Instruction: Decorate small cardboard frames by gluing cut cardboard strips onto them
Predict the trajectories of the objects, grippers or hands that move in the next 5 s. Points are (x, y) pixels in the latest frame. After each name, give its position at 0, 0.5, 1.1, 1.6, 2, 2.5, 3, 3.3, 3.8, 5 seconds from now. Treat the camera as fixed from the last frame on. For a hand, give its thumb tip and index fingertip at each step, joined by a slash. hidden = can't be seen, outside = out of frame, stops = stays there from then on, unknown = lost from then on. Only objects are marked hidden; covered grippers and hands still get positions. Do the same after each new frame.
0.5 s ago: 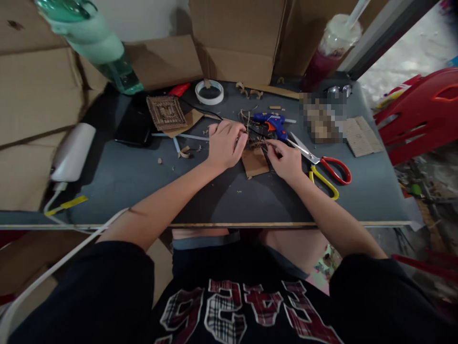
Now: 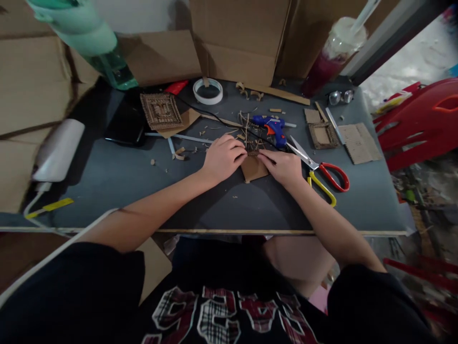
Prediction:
thin corrugated cardboard strip: (253, 153) (257, 150) (262, 162) (247, 159) (246, 160) (249, 161) (251, 165) (250, 165) (244, 163) (244, 161)
small plain cardboard square: (253, 167) (254, 163) (247, 175) (247, 175) (247, 175) (247, 175) (247, 175) (247, 175) (247, 175) (242, 176)
left hand: (247, 153)/(245, 154) (249, 152)/(249, 147) (253, 162)/(251, 160) (241, 159)/(241, 158) (240, 160)/(237, 157) (237, 160)/(240, 160) (238, 162)/(237, 159) (238, 158)/(235, 158) (239, 164)/(232, 162) (239, 164)/(236, 158)
right hand: (261, 155)/(259, 151) (266, 155)/(262, 152) (259, 162)/(258, 157) (253, 160)/(253, 163) (252, 161)/(249, 156) (248, 164)/(248, 158) (248, 170)/(249, 167) (247, 173)/(246, 164) (254, 163)/(248, 163) (252, 163)/(248, 165)

